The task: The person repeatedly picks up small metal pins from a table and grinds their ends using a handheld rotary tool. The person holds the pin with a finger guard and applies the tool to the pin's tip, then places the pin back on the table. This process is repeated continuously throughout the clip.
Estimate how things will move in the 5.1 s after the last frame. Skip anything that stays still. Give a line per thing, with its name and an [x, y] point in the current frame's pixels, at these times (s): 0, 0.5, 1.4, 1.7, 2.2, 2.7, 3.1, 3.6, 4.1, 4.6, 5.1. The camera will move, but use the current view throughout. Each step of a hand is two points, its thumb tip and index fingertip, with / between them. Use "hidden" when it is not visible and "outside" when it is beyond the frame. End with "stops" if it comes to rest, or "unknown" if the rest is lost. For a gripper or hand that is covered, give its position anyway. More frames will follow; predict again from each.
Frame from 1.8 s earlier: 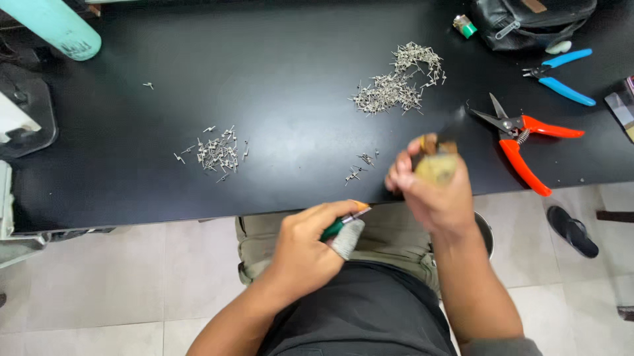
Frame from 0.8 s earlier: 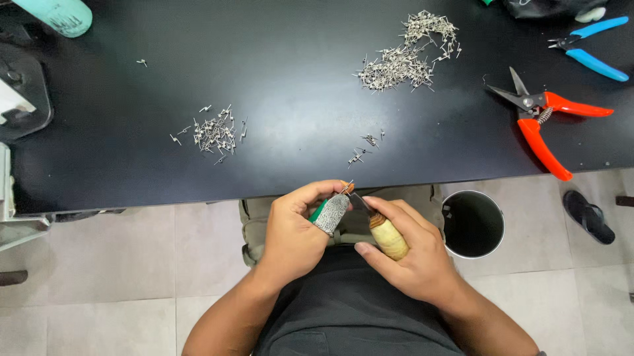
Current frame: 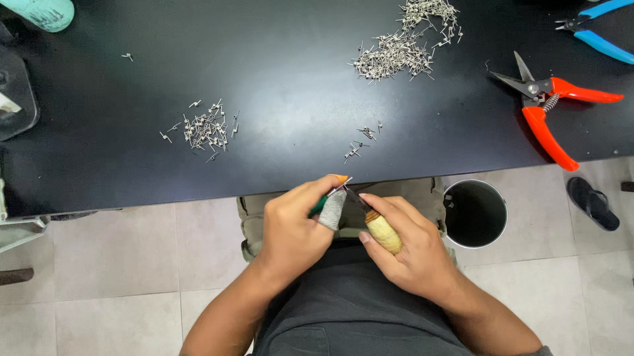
scraper blade with pale yellow taped handle: [376, 223] [376, 223] [375, 226] [374, 225] [377, 222] [376, 224] [375, 229] [379, 225] [374, 278] [372, 273] [357, 279]
small green-handled pin holder tool: [320, 205] [310, 209] [310, 208] [315, 210] [317, 209] [316, 214] [327, 227] [320, 244] [311, 270] [307, 265] [304, 264]
small metal pin: [347, 182] [342, 187] [338, 186] [344, 190] [336, 185] [339, 190] [336, 213] [332, 250] [328, 298] [325, 290] [325, 290]
left hand: [334, 197]/[343, 180] [341, 203]/[345, 188] [327, 204]/[339, 187] [331, 209]/[343, 190] [322, 200]/[328, 188] [327, 205]/[330, 190] [334, 195]/[337, 201] [328, 255]/[325, 236] [304, 308]/[306, 293] [310, 277]/[300, 302] [309, 258]/[293, 291]
right hand: [364, 234]/[363, 197] [362, 229]/[359, 197] [365, 242]/[359, 202] [361, 238]/[357, 200] [364, 237]/[358, 198] [364, 239]/[356, 201] [364, 241]/[357, 206] [393, 233]/[373, 211] [384, 269]/[365, 268] [382, 273]/[368, 257] [369, 276]/[352, 262]

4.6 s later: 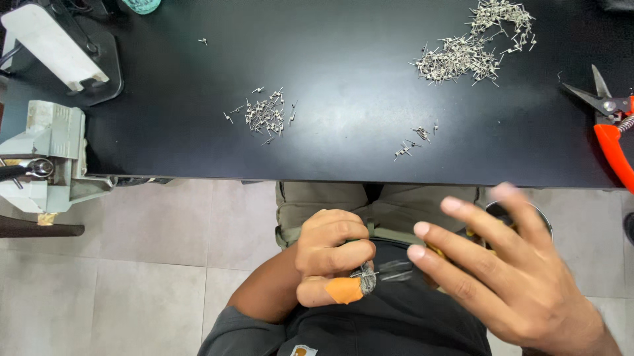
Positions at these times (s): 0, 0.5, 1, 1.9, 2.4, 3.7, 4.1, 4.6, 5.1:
scraper blade with pale yellow taped handle: [420, 267] [406, 270] [538, 137] [489, 177] [476, 209] [423, 227] [423, 227] [420, 225] [417, 228]
small green-handled pin holder tool: [357, 249] [353, 248] [283, 169] [390, 223] [395, 223] [364, 202] [370, 200] [357, 201] [367, 196]
small metal pin: hidden hidden hidden hidden [427, 212] [394, 183] [398, 181] [391, 181] [390, 182]
left hand: [358, 261]/[348, 282] [358, 244]/[340, 271] [292, 155]/[288, 138] [398, 216]/[419, 203] [403, 227]/[424, 204] [390, 199]/[397, 180] [381, 194]/[393, 180] [372, 198]/[388, 180] [359, 200]/[385, 182]
right hand: [430, 269]/[418, 250] [418, 268]/[402, 252] [481, 149]/[532, 97] [438, 197]/[455, 168] [426, 212]/[443, 197] [408, 235]/[411, 197] [409, 237]/[411, 198] [407, 233]/[408, 197] [404, 238]/[407, 199]

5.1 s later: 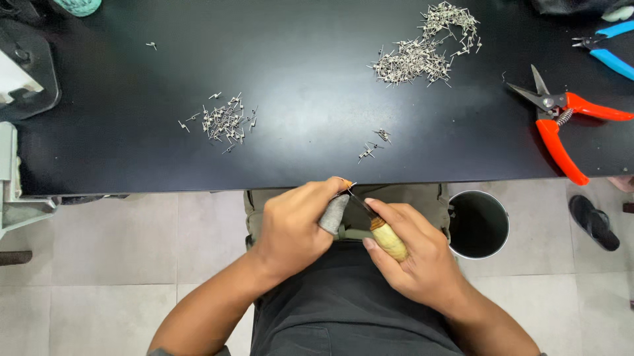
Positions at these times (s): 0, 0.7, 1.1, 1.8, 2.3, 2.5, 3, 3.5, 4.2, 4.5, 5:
scraper blade with pale yellow taped handle: [381, 229] [385, 229] [383, 229] [392, 228] [388, 230] [384, 232] [380, 234] [395, 260] [381, 274] [422, 204] [403, 127]
small green-handled pin holder tool: [330, 202] [319, 204] [325, 210] [328, 212] [331, 214] [336, 232] hidden hidden [332, 273] [277, 212] [213, 141]
small metal pin: [352, 186] [351, 184] [357, 192] [358, 189] [351, 197] [351, 207] [349, 237] [346, 277] [345, 287] hidden hidden
left hand: [322, 206]/[346, 187] [343, 203]/[351, 188] [344, 210]/[357, 200] [325, 210]/[350, 197] [327, 223]/[339, 192] [347, 203]/[346, 199] [343, 212]/[342, 202] [338, 269]/[323, 282] [335, 261]/[321, 294] [327, 280]/[321, 283] [225, 122]/[217, 106]
right hand: [369, 240]/[370, 202] [373, 241]/[371, 204] [372, 240]/[370, 202] [377, 241]/[372, 201] [376, 243]/[370, 206] [373, 245]/[367, 207] [377, 241]/[371, 208] [406, 251]/[388, 251] [400, 273]/[373, 264] [422, 216]/[410, 205] [395, 144]/[397, 119]

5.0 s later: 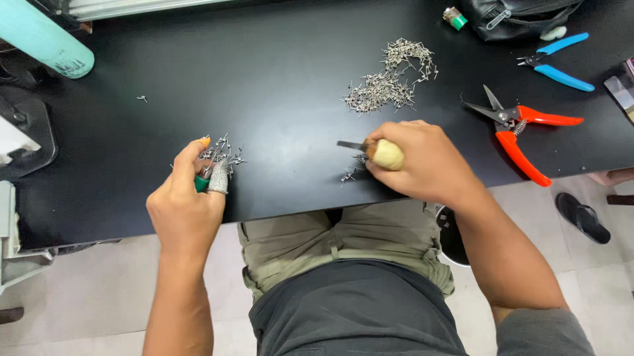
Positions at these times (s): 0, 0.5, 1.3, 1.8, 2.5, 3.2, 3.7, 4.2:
scraper blade with pale yellow taped handle: [376, 151] [400, 131] [378, 221] [366, 237] stops
small green-handled pin holder tool: [203, 181] [308, 218] [310, 222] [310, 226] hidden hidden hidden [304, 225]
left hand: [213, 162]/[205, 149] [330, 213]/[331, 192] [332, 212]/[335, 193] [328, 224]/[334, 199] [316, 205]/[325, 199] [292, 223]/[322, 200] [330, 216]/[334, 213] [316, 225]/[336, 214]
right hand: [372, 167]/[370, 145] [370, 150]/[384, 131] [367, 239]/[368, 188] [357, 249]/[351, 212] [358, 251]/[353, 213] [354, 250]/[348, 213] stops

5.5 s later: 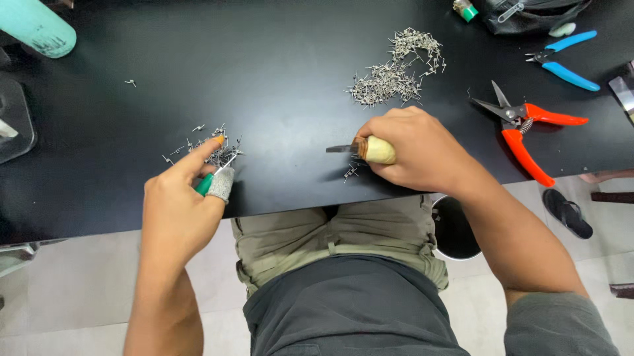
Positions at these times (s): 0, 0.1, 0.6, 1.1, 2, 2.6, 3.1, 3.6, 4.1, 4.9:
scraper blade with pale yellow taped handle: [367, 149] [366, 151] [403, 126] [422, 197] [378, 236] stops
small green-handled pin holder tool: [208, 182] [212, 186] [319, 224] [353, 233] [320, 223] [312, 220] [315, 224] [312, 220] [329, 224] [319, 227]
small metal pin: hidden hidden hidden [378, 219] [349, 201] [345, 198] [346, 201] [341, 195] [351, 202] [348, 206]
left hand: [218, 180]/[220, 142] [228, 177]/[230, 148] [340, 219]/[348, 202] [365, 227]/[378, 217] [341, 219]/[349, 197] [339, 213]/[344, 198] [336, 217]/[344, 201] [335, 213]/[342, 197] [334, 215]/[347, 202] [338, 223]/[347, 207]
right hand: [377, 158]/[363, 150] [374, 159]/[365, 149] [373, 149]/[382, 121] [380, 217]/[392, 191] [366, 247]/[362, 208] [360, 242]/[357, 208] [367, 247]/[361, 212] [367, 254]/[361, 216] stops

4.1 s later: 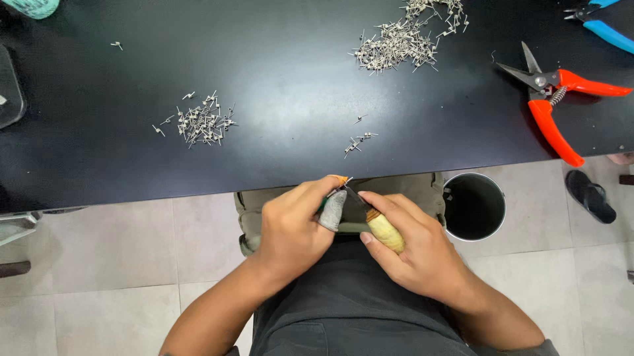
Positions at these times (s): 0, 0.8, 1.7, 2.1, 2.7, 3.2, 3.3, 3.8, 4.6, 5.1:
scraper blade with pale yellow taped handle: [377, 221] [375, 220] [378, 223] [373, 228] [388, 253] [368, 281] [368, 280] [366, 283] [439, 102] [374, 101]
small green-handled pin holder tool: [323, 204] [315, 207] [317, 216] [328, 230] [322, 251] [316, 277] [316, 276] [305, 271] [224, 184] [219, 164]
small metal pin: [349, 181] [346, 185] [338, 192] [337, 212] [336, 252] [335, 298] [334, 298] [328, 300] hidden hidden
left hand: [329, 195]/[343, 181] [335, 204]/[345, 186] [338, 208]/[323, 183] [334, 209]/[335, 197] [322, 280]/[325, 271] [316, 294]/[312, 304] [311, 302]/[312, 299] [310, 278]/[296, 316] [231, 169]/[231, 148] [242, 150]/[227, 128]
right hand: [366, 235]/[361, 195] [363, 235]/[358, 196] [367, 237]/[358, 199] [365, 236]/[357, 200] [392, 245]/[379, 241] [391, 272]/[362, 270] [391, 277]/[363, 270] [387, 281]/[360, 272] [392, 131]/[423, 50] [367, 117]/[366, 94]

